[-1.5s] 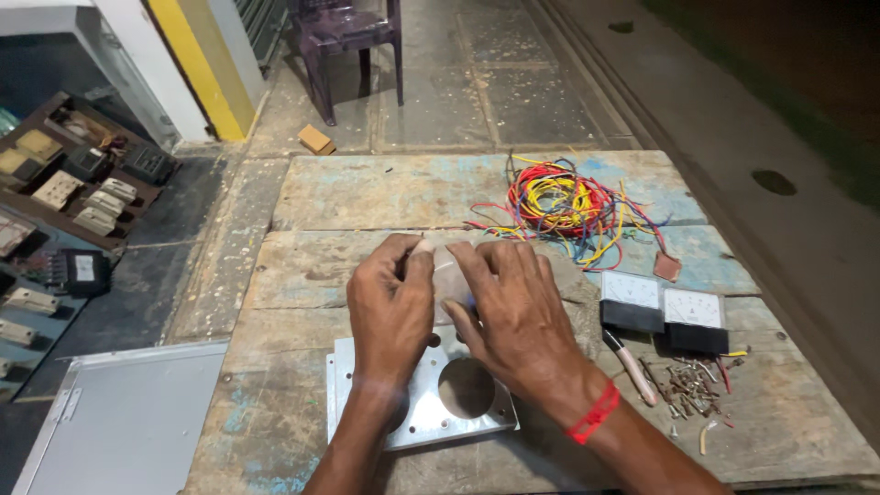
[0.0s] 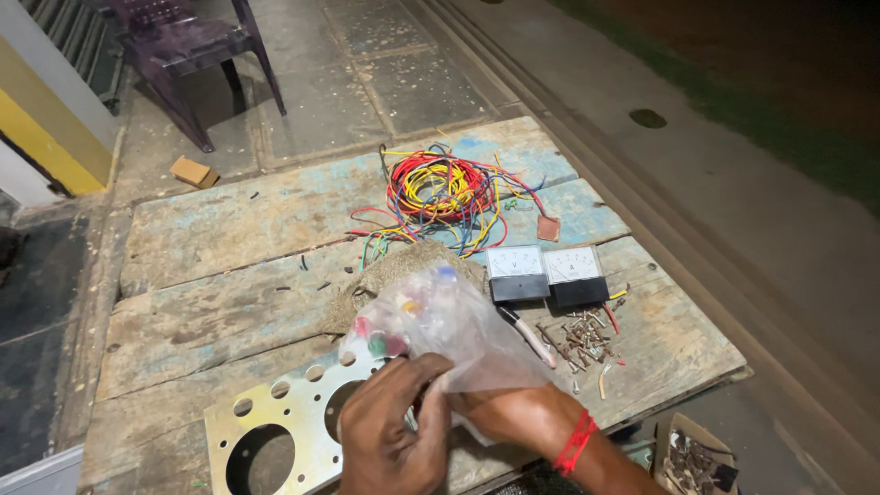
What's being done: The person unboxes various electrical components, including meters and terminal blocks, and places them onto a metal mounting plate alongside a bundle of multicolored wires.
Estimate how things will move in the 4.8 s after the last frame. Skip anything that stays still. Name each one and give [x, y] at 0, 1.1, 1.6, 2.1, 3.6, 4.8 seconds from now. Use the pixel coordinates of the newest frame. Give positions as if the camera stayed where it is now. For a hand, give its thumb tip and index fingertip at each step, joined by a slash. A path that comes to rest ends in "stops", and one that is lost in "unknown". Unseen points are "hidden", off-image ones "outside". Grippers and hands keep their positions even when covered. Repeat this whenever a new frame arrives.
clear plastic bag of indicator lamps: [443, 334] [434, 326] [450, 325] [460, 323] [455, 335] [438, 352]
left hand: [438, 385]/[442, 363] [415, 354]/[406, 345] [434, 344]/[430, 294] [444, 329]/[444, 283] [433, 307]/[424, 309] [472, 447]/[421, 367]
right hand: [445, 394]/[450, 393] [469, 380]/[463, 345] [516, 340]/[483, 307] [529, 325]/[496, 296] [533, 375]/[505, 344] [446, 356]/[424, 314]

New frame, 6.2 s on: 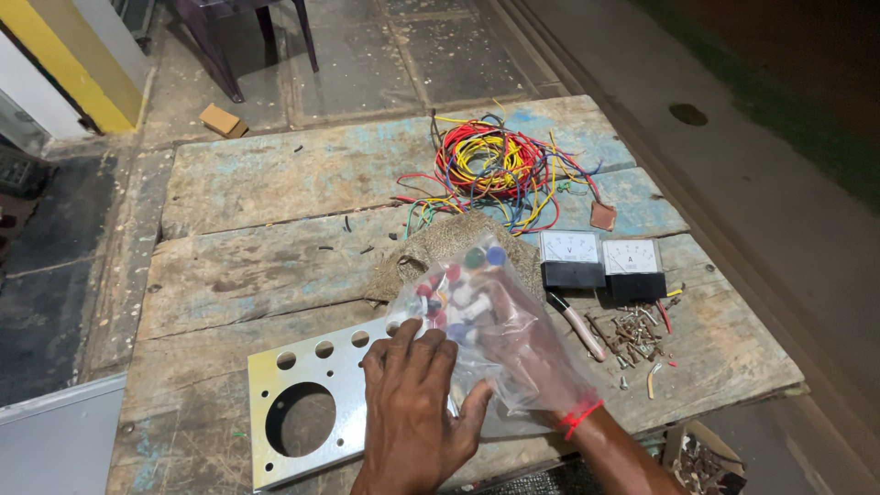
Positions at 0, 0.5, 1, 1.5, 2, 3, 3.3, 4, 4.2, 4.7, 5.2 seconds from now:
clear plastic bag of indicator lamps: [484, 327] [484, 329] [488, 330] [489, 333] [488, 333] [501, 355] [507, 356] [512, 361] [510, 359] [500, 356] [478, 332]
metal mounting plate with holes: [344, 392] [344, 392] [344, 392] [344, 392] [344, 392] [344, 394] [346, 392] [346, 372] stops
green indicator lamp: hidden hidden hidden hidden hidden [421, 302] [428, 302] [447, 312] [466, 301] [548, 367] [636, 323]
left hand: [487, 388]/[453, 343] [482, 391]/[450, 348] [483, 389]/[449, 347] [476, 390]/[445, 348] [475, 390]/[445, 349] [417, 354]/[396, 305] [415, 357]/[408, 306] [426, 351]/[414, 310] [425, 351]/[411, 308] [443, 371]/[419, 311] [501, 414]/[501, 387]
right hand: [481, 324]/[482, 273] [477, 332]/[479, 270] [480, 304]/[481, 279] [447, 309]/[438, 285] [459, 296]/[452, 285] [448, 326]/[442, 290] [448, 332]/[439, 301] [464, 336]/[449, 311] [464, 334]/[455, 295] [567, 399]/[551, 369] [631, 342]/[637, 337]

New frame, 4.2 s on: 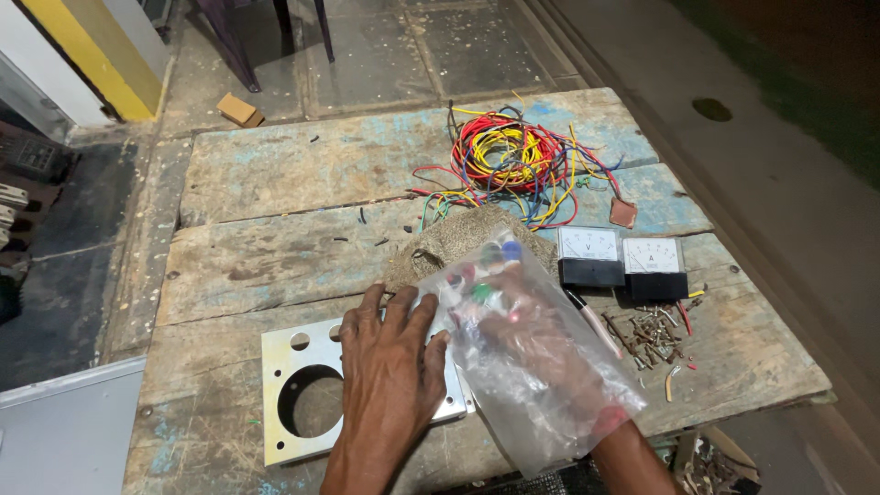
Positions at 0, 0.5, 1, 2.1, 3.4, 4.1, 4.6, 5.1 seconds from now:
clear plastic bag of indicator lamps: [527, 352] [516, 349] [495, 325] [476, 304] [494, 302] [497, 303] [496, 303] [493, 311]
green indicator lamp: [483, 293] [564, 362] [655, 321] [629, 318] stops
amber indicator lamp: hidden hidden [681, 338] [662, 317] [653, 320] stops
left hand: [442, 341]/[428, 298] [460, 361]/[438, 301] [516, 407]/[517, 380] [504, 391]/[503, 347] [514, 383]/[504, 353] [514, 378]/[506, 351] [519, 364]/[510, 348] [528, 409]/[513, 405]
right hand: [481, 326]/[473, 287] [584, 394]/[567, 364] [651, 340]/[657, 335] [654, 323]/[664, 298] [676, 339]/[673, 310] [699, 337]/[701, 312] [811, 346]/[792, 351] [539, 391]/[544, 368]

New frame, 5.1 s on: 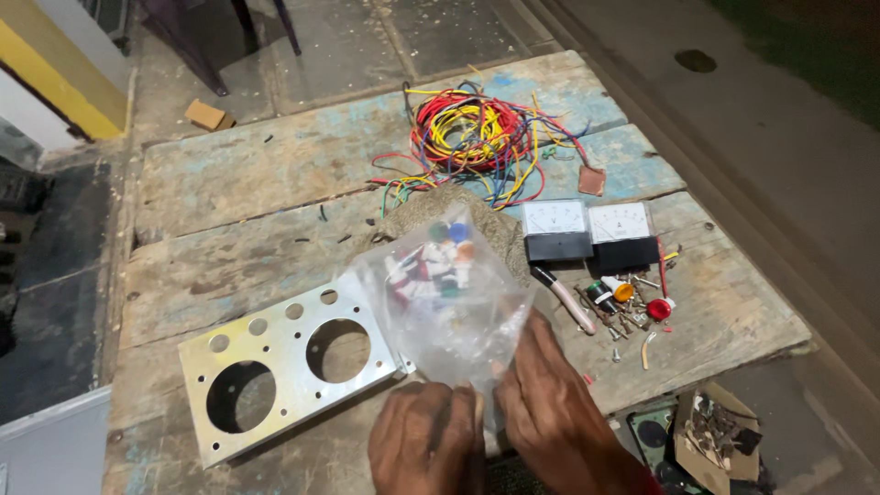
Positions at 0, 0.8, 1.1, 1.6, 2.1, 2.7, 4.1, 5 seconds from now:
clear plastic bag of indicator lamps: [447, 296] [454, 314] [458, 315] [460, 317] [452, 309] [446, 225] [240, 238] [240, 238]
metal mounting plate with holes: [289, 364] [289, 364] [289, 364] [289, 364] [289, 364] [289, 364] [321, 362] [374, 377]
left hand: [487, 393]/[469, 391] [470, 425]/[460, 404] [474, 428]/[463, 400] [455, 407]/[445, 357] [451, 395]/[439, 351] [376, 228]/[368, 195] [246, 348]/[215, 318] [390, 448]/[373, 411]
right hand: [501, 373]/[503, 349] [472, 350]/[449, 342] [466, 308]/[446, 297] [474, 311]/[455, 295] [439, 344]/[447, 277] [444, 269]/[438, 260] [377, 339]/[392, 295] [472, 345]/[455, 315]

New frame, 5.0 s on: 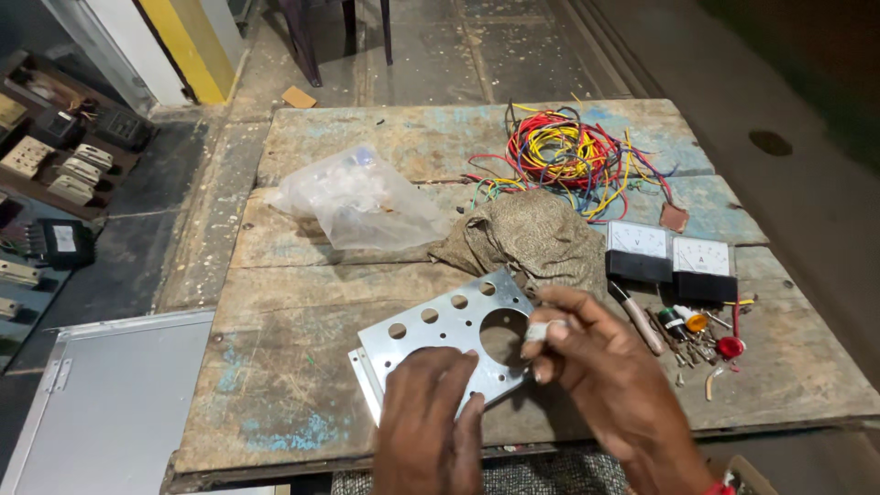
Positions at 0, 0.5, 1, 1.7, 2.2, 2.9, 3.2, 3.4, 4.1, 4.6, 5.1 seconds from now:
clear plastic bag of indicator lamps: [357, 201] [357, 201] [357, 201] [357, 201] [357, 201] [357, 201] [357, 201] [357, 201] [357, 201] [357, 201] [377, 207]
blue indicator lamp: [545, 331] [531, 384] [563, 445] [584, 478] [581, 494] outside outside [593, 494] outside [573, 454] [501, 332]
left hand: [475, 397]/[470, 359] [517, 404]/[526, 380] [536, 473]/[549, 450] outside/[608, 474] outside/[592, 480] outside/[604, 481] outside/[602, 479] outside/[600, 483] outside/[593, 477] [551, 480]/[577, 439] [331, 233]/[328, 166]
right hand: [558, 327]/[541, 301] [558, 372]/[530, 347] [567, 453]/[544, 418] [608, 457]/[576, 469] [610, 482]/[581, 491] [617, 490]/outside [613, 493]/[574, 491] [628, 486]/[579, 462] outside/[575, 474] [588, 457]/[557, 440] [513, 338]/[502, 345]

